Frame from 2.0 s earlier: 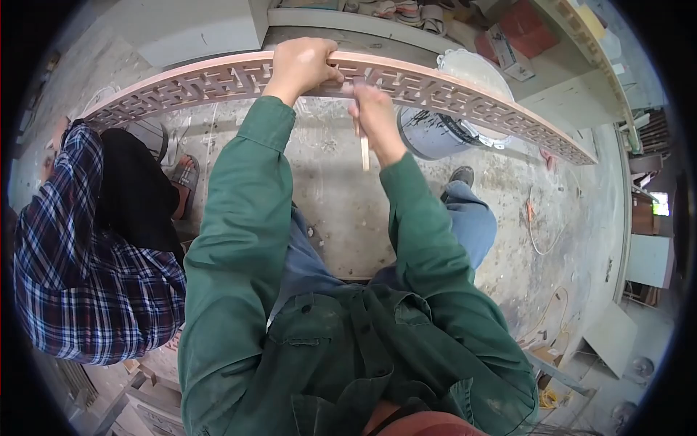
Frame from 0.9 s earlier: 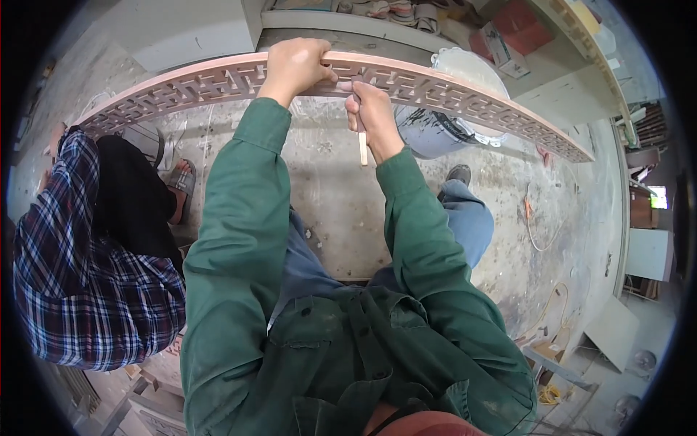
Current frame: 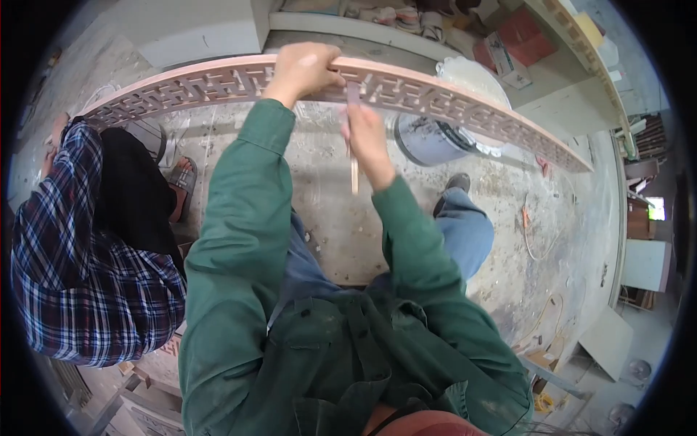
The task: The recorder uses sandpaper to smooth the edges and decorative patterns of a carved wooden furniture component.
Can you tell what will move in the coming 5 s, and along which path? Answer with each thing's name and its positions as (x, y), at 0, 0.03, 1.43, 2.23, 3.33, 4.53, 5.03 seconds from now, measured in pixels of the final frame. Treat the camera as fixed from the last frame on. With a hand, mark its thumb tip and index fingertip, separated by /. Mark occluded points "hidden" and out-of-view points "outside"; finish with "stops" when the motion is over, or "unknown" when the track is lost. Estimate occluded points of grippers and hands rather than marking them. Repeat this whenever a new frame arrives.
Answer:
sandpaper-wrapped wooden stick: (354, 137) (349, 143) (364, 126) (360, 135) (349, 140) (374, 129) (371, 132)
right hand: (350, 105)/(337, 113) (351, 109)/(337, 117) (361, 95)/(347, 103) (360, 105)/(347, 110) (345, 111)/(346, 118) (367, 109)/(373, 113) (364, 106)/(368, 109)

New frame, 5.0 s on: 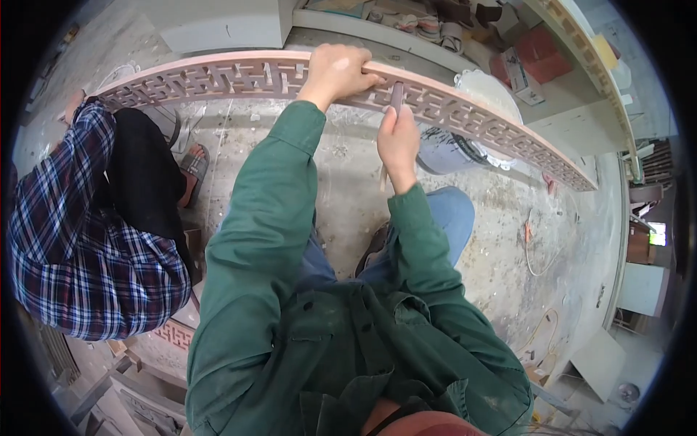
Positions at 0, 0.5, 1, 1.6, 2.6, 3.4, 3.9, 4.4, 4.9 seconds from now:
sandpaper-wrapped wooden stick: (390, 135) (382, 137) (373, 122) (387, 134) (379, 132) (345, 155) (345, 135) (350, 129) (365, 121)
left hand: (380, 82)/(359, 69) (376, 135)/(371, 113) (382, 130)/(379, 100) (397, 126)/(392, 101) (386, 125)/(388, 105) (355, 156)/(354, 126) (357, 135)/(352, 106) (362, 124)/(358, 93) (370, 121)/(378, 83)
right hand: (386, 109)/(389, 112) (383, 111)/(378, 123) (425, 65)/(426, 73) (431, 63)/(433, 78) (427, 75)/(417, 75) (395, 87)/(399, 85) (393, 95)/(398, 84) (393, 98)/(396, 85) (397, 99)/(399, 82)

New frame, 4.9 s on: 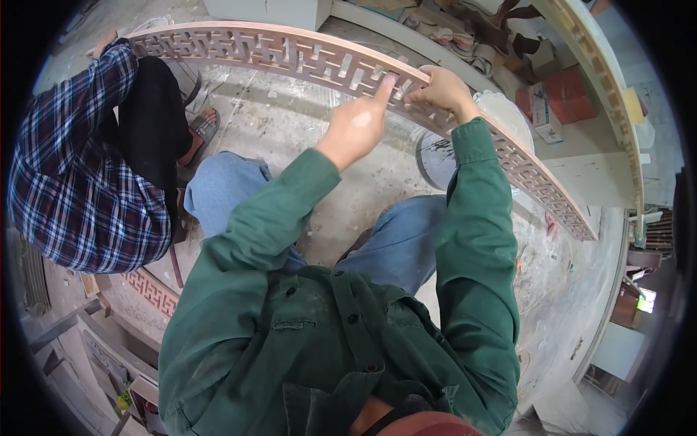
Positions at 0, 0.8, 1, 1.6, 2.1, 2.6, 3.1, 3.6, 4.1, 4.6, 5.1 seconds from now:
sandpaper-wrapped wooden stick: (370, 111) (362, 99) (371, 107) (359, 96) (374, 106) (370, 106) (365, 108) (358, 115) (359, 128) (368, 127) (368, 121)
left hand: (375, 112)/(391, 76) (370, 106)/(382, 73) (372, 115)/(387, 82) (367, 102)/(379, 69) (374, 115)/(387, 78) (368, 117)/(382, 81) (370, 117)/(385, 81) (358, 123)/(361, 99) (359, 117)/(363, 97) (376, 109)/(383, 93) (379, 101)/(387, 110)

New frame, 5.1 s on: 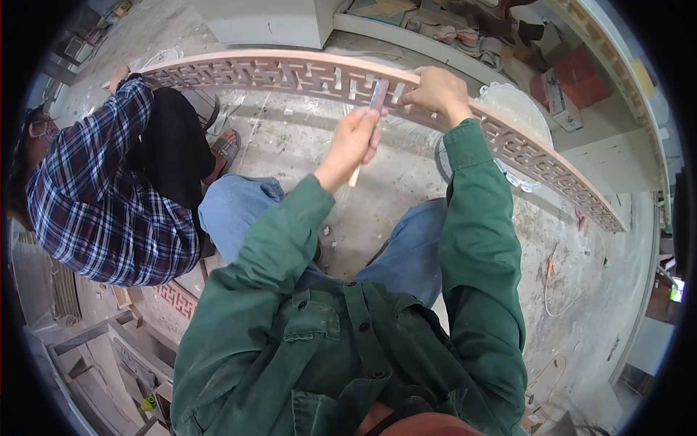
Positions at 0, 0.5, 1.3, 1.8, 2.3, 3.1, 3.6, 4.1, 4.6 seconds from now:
sandpaper-wrapped wooden stick: (368, 131) (338, 116) (334, 122) (337, 117) (342, 115) hidden hidden (519, 161) hidden
left hand: (375, 110)/(385, 118) (347, 93)/(360, 96) (340, 97)/(354, 102) (347, 95)/(358, 102) (351, 95)/(361, 102) (537, 265)/(532, 252) (546, 304)/(552, 289) (468, 276)/(489, 158) (150, 253)/(93, 70)

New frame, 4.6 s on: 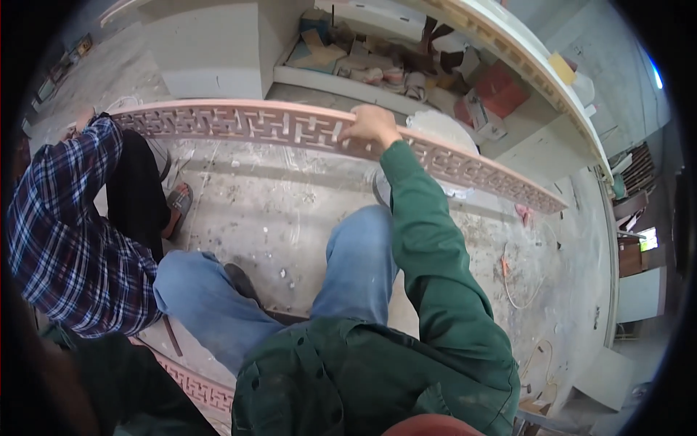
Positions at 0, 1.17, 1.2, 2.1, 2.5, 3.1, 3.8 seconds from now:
sandpaper-wrapped wooden stick: hidden hidden hidden (297, 237) (302, 246) (296, 203) (307, 198)
right hand: (339, 145)/(353, 133) (344, 158)/(362, 144) (345, 160)/(362, 145) (338, 154)/(350, 144) (347, 149)/(353, 141) (346, 150)/(355, 143) (352, 168)/(359, 159)

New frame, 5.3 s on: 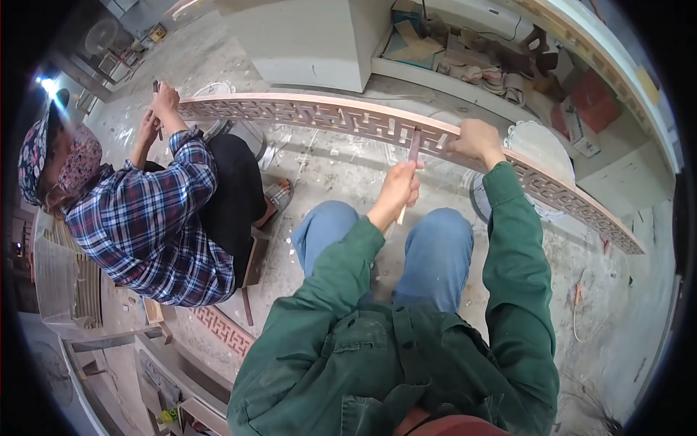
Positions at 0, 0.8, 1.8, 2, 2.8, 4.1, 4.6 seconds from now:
left hand: (413, 159)/(423, 165) (412, 167)/(424, 173) (410, 173)/(419, 179) (409, 151)/(416, 160) (404, 175)/(412, 181) (413, 162)/(415, 162) (417, 153)/(428, 157)

